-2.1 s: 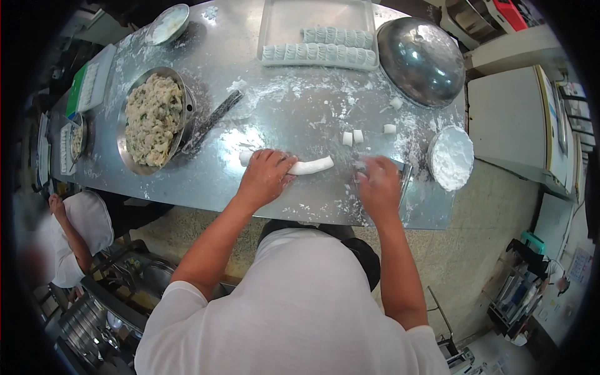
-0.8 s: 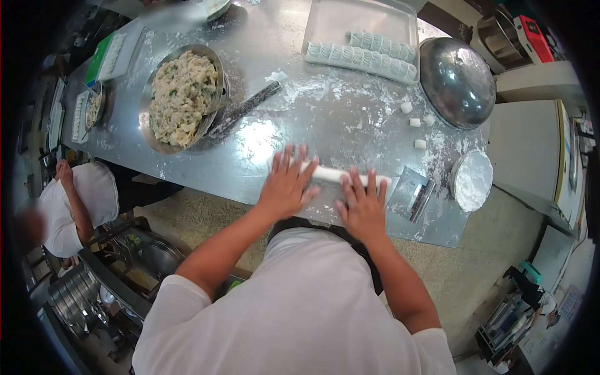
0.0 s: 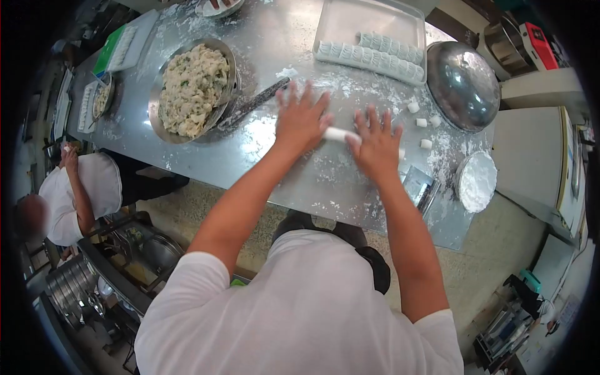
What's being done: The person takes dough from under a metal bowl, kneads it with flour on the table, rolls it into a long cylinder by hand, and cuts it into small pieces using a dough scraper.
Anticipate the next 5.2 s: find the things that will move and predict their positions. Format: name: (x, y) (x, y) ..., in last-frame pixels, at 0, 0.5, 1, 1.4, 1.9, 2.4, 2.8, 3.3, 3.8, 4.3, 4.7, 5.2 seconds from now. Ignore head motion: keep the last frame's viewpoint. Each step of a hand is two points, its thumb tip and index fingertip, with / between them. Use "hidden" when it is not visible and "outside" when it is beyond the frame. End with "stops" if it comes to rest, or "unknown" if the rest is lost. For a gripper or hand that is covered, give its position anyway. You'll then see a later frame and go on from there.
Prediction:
long white dough roll: (339, 135) (333, 164) (333, 167) (339, 137) (332, 159) (330, 162) (328, 162) (321, 158) (318, 158) (313, 156) (312, 156) (307, 155)
metal dough scraper: (420, 191) (420, 191) (420, 191) (420, 191) (414, 192) (394, 192) (378, 187) (388, 174) (369, 183) (369, 180) (362, 178) (361, 176)
small white dough piece: hidden hidden hidden hidden hidden hidden (389, 170) (432, 156) stops
small white dough piece: hidden hidden hidden hidden hidden hidden hidden hidden (378, 164) (410, 127) stops
small white dough piece: hidden hidden hidden hidden hidden hidden hidden hidden hidden hidden (370, 161) (407, 138)
left hand: (330, 117)/(328, 93) (344, 193)/(347, 164) (344, 190)/(346, 162) (364, 138)/(369, 112) (381, 175)/(383, 158) (375, 178)/(377, 168) (371, 176)/(376, 167) (363, 173)/(364, 163) (360, 172)/(369, 159) (351, 172)/(358, 159) (350, 171)/(359, 156) (344, 169)/(350, 156)
right hand: (349, 139)/(359, 113) (347, 202)/(357, 171) (348, 199)/(359, 168) (398, 153)/(418, 133) (421, 208)/(433, 203) (398, 212)/(410, 194) (378, 208)/(393, 188) (389, 193)/(406, 172) (369, 202)/(384, 180) (373, 196)/(388, 174) (363, 199)/(377, 176) (367, 194)/(384, 169)

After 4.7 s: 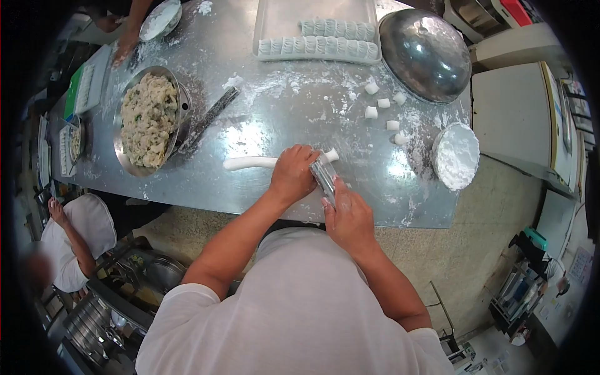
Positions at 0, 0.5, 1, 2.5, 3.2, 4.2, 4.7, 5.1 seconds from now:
long white dough roll: (270, 162) (265, 163) (268, 162) (262, 165) (257, 167) (256, 168) stops
metal dough scraper: (324, 176) (320, 176) (321, 139) (297, 165) (279, 175) (264, 144) (271, 174) (271, 171)
small white dough piece: (332, 156) (369, 123) stops
left hand: (313, 169)/(319, 153) (306, 169)/(308, 155) (301, 169)/(303, 155) (287, 165)/(286, 154) (282, 168)/(279, 155) (272, 166)/(268, 156) (273, 166)/(272, 155) (270, 170)/(266, 159)
right hand: (327, 199)/(337, 173) (328, 194)/(341, 166) (321, 168)/(332, 141) (311, 181)/(318, 151) (299, 193)/(300, 164) (282, 167)/(284, 140) (285, 192)/(289, 163) (289, 185)/(293, 156)

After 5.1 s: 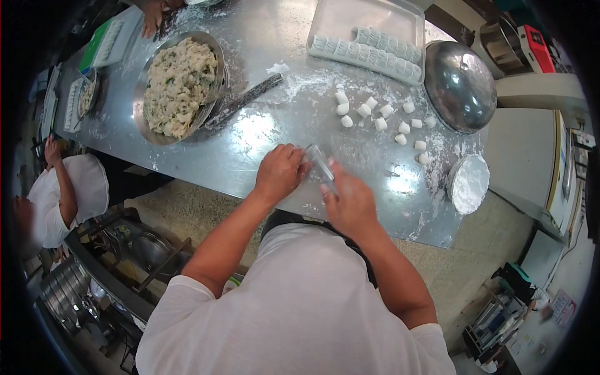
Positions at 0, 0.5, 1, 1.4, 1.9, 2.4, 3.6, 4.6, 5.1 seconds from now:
long white dough roll: (285, 162) (296, 161) (294, 160) (295, 155) (296, 160) (303, 151) (286, 160) (263, 152) (254, 144)
metal dough scraper: (320, 166) (327, 143) (301, 140) (363, 164) (338, 180) (335, 145) (303, 176) (405, 179) (419, 214)
left hand: (302, 164)/(300, 153) (300, 166)/(295, 153) (295, 168)/(294, 153) (309, 154)/(293, 123) (304, 181)/(296, 150) (306, 160)/(302, 146) (294, 166)/(293, 153) (268, 162)/(267, 143) (351, 124)/(352, 92)
right hand: (326, 183)/(336, 155) (325, 165)/(335, 136) (311, 168)/(316, 142) (361, 180)/(374, 159) (339, 194)/(348, 169) (333, 165)/(345, 138) (310, 191)/(318, 163) (404, 194)/(411, 179) (426, 223)/(424, 221)

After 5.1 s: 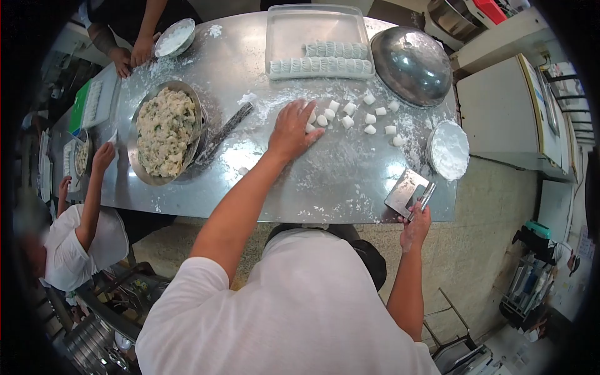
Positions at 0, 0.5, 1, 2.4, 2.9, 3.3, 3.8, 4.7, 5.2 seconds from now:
metal dough scraper: (410, 193) (412, 189) (410, 186) (408, 187) (408, 188) (408, 187) (444, 198) (446, 190) (446, 190)
dark rolling pin: (226, 132) (226, 132) (226, 132) (226, 132) (226, 132) (226, 132) (226, 132) (226, 134) (359, 144)
handful of small dough pieces: (304, 117) (285, 116) (281, 107) (200, 90) (199, 85) (198, 81) (197, 75) stops
left hand: (320, 129)/(313, 101) (294, 121)/(292, 109) (286, 88)/(293, 89) (209, 76)/(206, 69) (209, 80)/(210, 75) (205, 62)/(205, 56) (297, 141)/(298, 123) (235, 128)/(231, 116) (363, 122)/(355, 115)
right hand: (419, 200)/(417, 199) (420, 194)/(419, 193) (418, 192)/(418, 190) (413, 193)/(416, 190) (412, 192)/(417, 188) (413, 193)/(419, 189) (448, 201)/(447, 201) (458, 202)/(458, 200) (365, 163)/(369, 146)

